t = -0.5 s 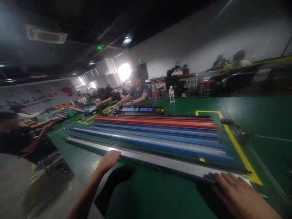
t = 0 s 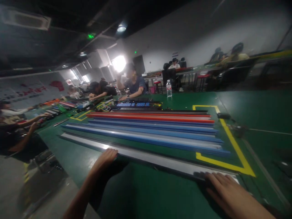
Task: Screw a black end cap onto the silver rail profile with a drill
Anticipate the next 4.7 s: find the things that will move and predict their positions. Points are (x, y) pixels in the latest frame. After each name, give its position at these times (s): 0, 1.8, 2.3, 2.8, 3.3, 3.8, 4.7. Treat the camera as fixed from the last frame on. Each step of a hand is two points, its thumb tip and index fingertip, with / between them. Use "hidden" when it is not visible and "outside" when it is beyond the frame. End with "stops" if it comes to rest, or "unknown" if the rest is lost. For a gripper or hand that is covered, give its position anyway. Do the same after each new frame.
silver rail profile with black edges: (128, 154) (141, 162) (139, 164) (139, 167) (139, 171) (136, 172) (159, 175)
left hand: (115, 155)/(117, 154) (169, 178)/(166, 160) (170, 183)/(166, 163) (169, 189)/(165, 168) (167, 192)/(165, 171) (178, 201)/(172, 174) unknown
right hand: (212, 188)/(205, 179) outside outside outside unknown

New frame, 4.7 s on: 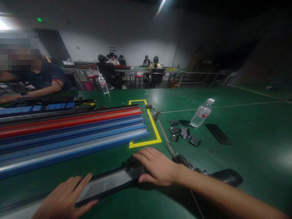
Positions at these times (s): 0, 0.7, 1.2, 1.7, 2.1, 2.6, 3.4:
silver rail profile with black edges: (68, 196) (49, 206) (39, 210) (24, 214) (28, 213) (19, 215) outside
black end cap: (175, 138) (180, 137) (184, 143) (143, 171) (144, 171) (142, 168) (135, 167)
right hand: (140, 180)/(136, 155) (183, 138)/(187, 142) (185, 145)/(191, 151) (148, 171)/(150, 182) (148, 170)/(151, 180) (147, 170)/(148, 179) (137, 185)/(133, 159)

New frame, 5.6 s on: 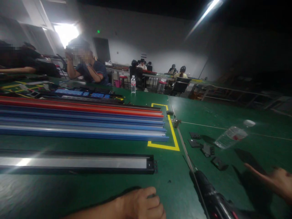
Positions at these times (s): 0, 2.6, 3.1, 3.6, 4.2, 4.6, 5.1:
small black screw: (170, 181) hidden hidden hidden (165, 148) (163, 149) (163, 156)
left hand: (163, 217)/(162, 212) outside unknown

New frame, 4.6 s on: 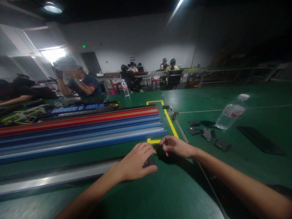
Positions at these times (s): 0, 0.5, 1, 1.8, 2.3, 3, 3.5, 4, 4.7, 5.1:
black cordless drill: (228, 196) (228, 196) (228, 196) (234, 197) (227, 178) (192, 154) stops
small black screw: (161, 143) (161, 149) hidden hidden hidden (143, 140) stops
left hand: (156, 170)/(157, 157) (161, 155)/(164, 153) (153, 144)/(153, 146) (148, 139)/(149, 143) (144, 138)/(147, 141) (139, 134)/(142, 141) (138, 134)/(142, 140) (140, 137)/(142, 140) (141, 140)/(141, 141) (140, 141)/(139, 140)
right hand: (162, 148)/(162, 145) (162, 155)/(159, 144) (199, 152)/(191, 148) (245, 195)/(234, 189) (227, 183)/(214, 164) (196, 166)/(184, 164) (196, 168)/(184, 165) (197, 169)/(184, 165) (196, 170)/(182, 167) (191, 155)/(177, 165)

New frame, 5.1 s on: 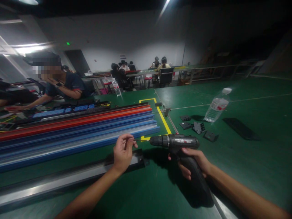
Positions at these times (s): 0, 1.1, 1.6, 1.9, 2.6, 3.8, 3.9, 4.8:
black cordless drill: (183, 147) (181, 147) (180, 145) (181, 145) (181, 145) (185, 144) (186, 144) (187, 141)
small black screw: (136, 139) (135, 139) (134, 138) hidden hidden (136, 146) (137, 148) hidden
left hand: (133, 139)/(132, 138) (133, 137)/(132, 136) (133, 137)/(132, 137) (134, 137)/(132, 136) (132, 136)/(129, 135) (135, 148)/(131, 144) (136, 150)/(133, 145) (136, 144)/(135, 135)
right hand: (182, 148)/(170, 159) (180, 144)/(176, 161) (183, 144)/(174, 153) (183, 143)/(173, 156) (192, 142)/(174, 153) (193, 161)/(180, 161) (195, 160)/(181, 160) (196, 157)/(184, 154)

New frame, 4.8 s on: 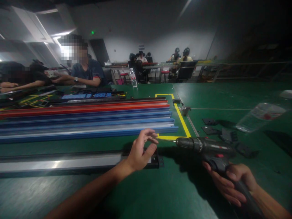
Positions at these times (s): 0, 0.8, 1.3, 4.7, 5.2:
silver rail profile with black edges: (71, 164) (71, 164) (71, 164) (78, 163) (78, 163)
black cordless drill: (218, 153) (219, 153) (224, 154) hidden (239, 169)
small black screw: hidden (155, 140) hidden (165, 157) (162, 163)
left hand: (155, 144)/(154, 133) (153, 141)/(155, 142) (155, 139)/(157, 141) (162, 161)/(168, 151) (154, 153)/(165, 159)
right hand: (228, 176)/(212, 168) (221, 170)/(207, 166) (229, 172)/(212, 166) unknown

